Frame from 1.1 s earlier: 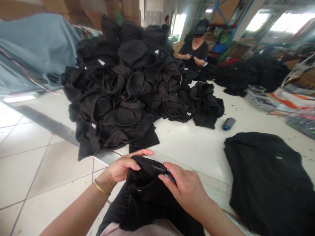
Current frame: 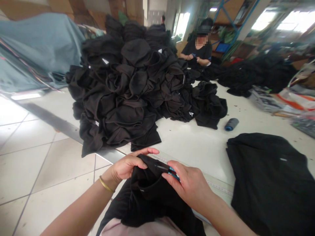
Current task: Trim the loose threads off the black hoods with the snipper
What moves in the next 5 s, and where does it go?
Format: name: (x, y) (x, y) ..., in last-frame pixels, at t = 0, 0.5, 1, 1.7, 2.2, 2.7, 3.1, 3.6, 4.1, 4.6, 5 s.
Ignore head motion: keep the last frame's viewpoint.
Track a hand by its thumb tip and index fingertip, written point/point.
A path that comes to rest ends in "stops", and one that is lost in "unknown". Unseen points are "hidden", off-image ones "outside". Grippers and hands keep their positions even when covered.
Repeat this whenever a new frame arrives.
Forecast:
blue-handled thread snipper: (169, 170) (168, 169) (170, 170) (173, 172) (178, 168) (168, 169) (184, 164) (176, 164) (207, 161) (217, 160) (202, 165)
black hood with white logo: (154, 191) (155, 193) (155, 192) (155, 192) (156, 191) (156, 192) (160, 192) (162, 191) (161, 179) (167, 173) (170, 182)
left hand: (145, 168)/(157, 152) (148, 170)/(160, 154) (151, 172)/(163, 156) (154, 171)/(161, 154) (155, 171)/(160, 154) (157, 173)/(161, 157) (158, 173)/(161, 157) (159, 169)/(163, 156) (143, 148)/(139, 143) (146, 140)/(142, 136) (178, 161)/(175, 149)
right hand: (166, 172)/(166, 166) (168, 173)/(168, 170) (168, 172)/(169, 167) (171, 174)/(172, 169) (174, 170)/(173, 166) (168, 172)/(168, 169) (179, 168)/(178, 163) (173, 171)/(171, 159) (200, 159)/(201, 159) (202, 165)/(199, 158) (193, 168)/(195, 164)

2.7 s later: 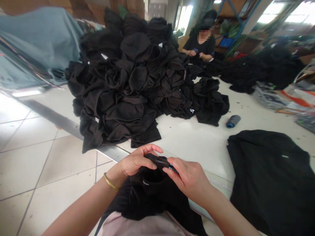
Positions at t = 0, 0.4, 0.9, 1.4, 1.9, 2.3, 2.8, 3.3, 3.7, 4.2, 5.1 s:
blue-handled thread snipper: (167, 165) (183, 160) (175, 160) (207, 157) (216, 157) (201, 161) (206, 160) (190, 170) (190, 169) (193, 164) (192, 166)
black hood with white logo: (155, 187) (158, 187) (161, 186) (160, 175) (166, 169) (169, 178) (171, 178) (171, 180) (173, 182) stops
left hand: (156, 169)/(160, 153) (157, 169)/(161, 153) (158, 165)/(162, 152) (142, 145)/(139, 139) (145, 137)/(141, 132) (177, 157)/(175, 145) (184, 151)/(181, 151) (178, 155)/(176, 150) (179, 158)/(177, 151) stops
right hand: (167, 167)/(167, 165) (177, 164)/(177, 159) (172, 167)/(170, 155) (200, 156)/(200, 155) (201, 162)/(198, 154) (193, 164)/(194, 161) (206, 163)/(202, 159) (187, 170)/(187, 165) (189, 170)/(186, 168) (191, 165)/(190, 160) (189, 166)/(187, 162)

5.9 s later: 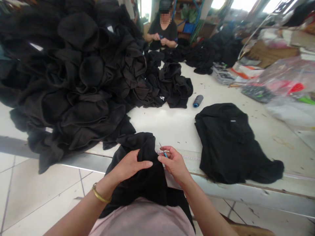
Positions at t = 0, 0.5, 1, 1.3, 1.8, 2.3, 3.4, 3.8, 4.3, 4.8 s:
blue-handled thread snipper: (164, 152) (173, 151) (174, 148) (171, 158) (161, 159) (166, 154) (188, 161) (184, 146) (176, 143) (188, 142)
black hood with white logo: (143, 174) (143, 173) (151, 172) (148, 171) (142, 171) (145, 171) (156, 169) (160, 171) (154, 170) (158, 164)
left hand: (153, 163)/(155, 156) (151, 150)/(151, 143) (155, 145)/(155, 150) (147, 140)/(149, 145) (144, 140)/(150, 149) (144, 141)/(148, 147) (138, 164)/(139, 152) (137, 164)/(137, 158) (123, 148)/(124, 151) (130, 143)/(124, 137)
right hand: (159, 157)/(161, 150) (168, 154)/(168, 152) (166, 151)/(169, 145) (167, 159)/(165, 149) (156, 160)/(154, 152) (163, 155)/(161, 150) (183, 166)/(183, 162) (176, 146)/(178, 144) (171, 146)/(173, 148) (179, 141)/(180, 141)

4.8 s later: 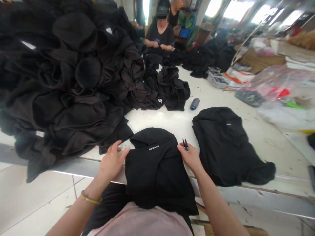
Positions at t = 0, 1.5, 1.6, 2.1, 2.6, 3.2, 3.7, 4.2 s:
blue-handled thread snipper: (186, 146) (176, 155) (170, 152) (158, 155) (156, 154) (158, 155) (181, 148) (201, 162)
black hood with white logo: (157, 169) (154, 180) (153, 180) (149, 180) (150, 180) (149, 181) (157, 172) (165, 172)
left hand: (128, 148)/(122, 141) (155, 157)/(151, 154) (155, 156)/(150, 153) (152, 156)/(152, 154) (153, 155)/(153, 154) (153, 157)/(153, 155) (136, 136)/(138, 133) (146, 148)/(143, 144)
right hand: (177, 145)/(178, 145) (169, 154)/(168, 151) (172, 155)/(169, 148) (158, 159)/(157, 152) (157, 158)/(156, 152) (160, 159)/(157, 155) (176, 148)/(175, 148) (193, 164)/(191, 162)

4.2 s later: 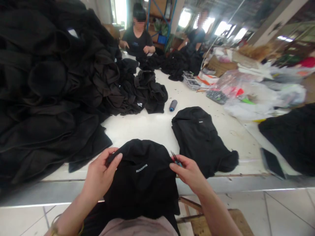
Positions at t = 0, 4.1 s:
blue-handled thread snipper: (177, 161) (148, 191)
black hood with white logo: (143, 178) (150, 162)
left hand: (121, 156)/(119, 152) (114, 152)/(110, 141)
right hand: (170, 164)/(168, 162) (142, 192)/(141, 191)

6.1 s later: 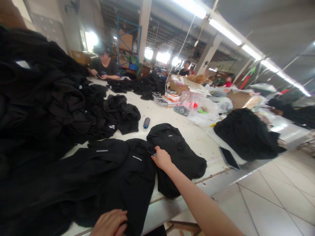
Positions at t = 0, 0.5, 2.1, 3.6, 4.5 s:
blue-handled thread snipper: (154, 154) (179, 115) (201, 146) (191, 147) (191, 146)
black hood with white logo: (134, 180) (170, 152) (174, 157) (170, 159) (170, 159)
right hand: (153, 156)/(154, 153) (175, 114)/(173, 113) (197, 139)/(195, 140) (189, 144)/(188, 145) (189, 146)/(188, 146)

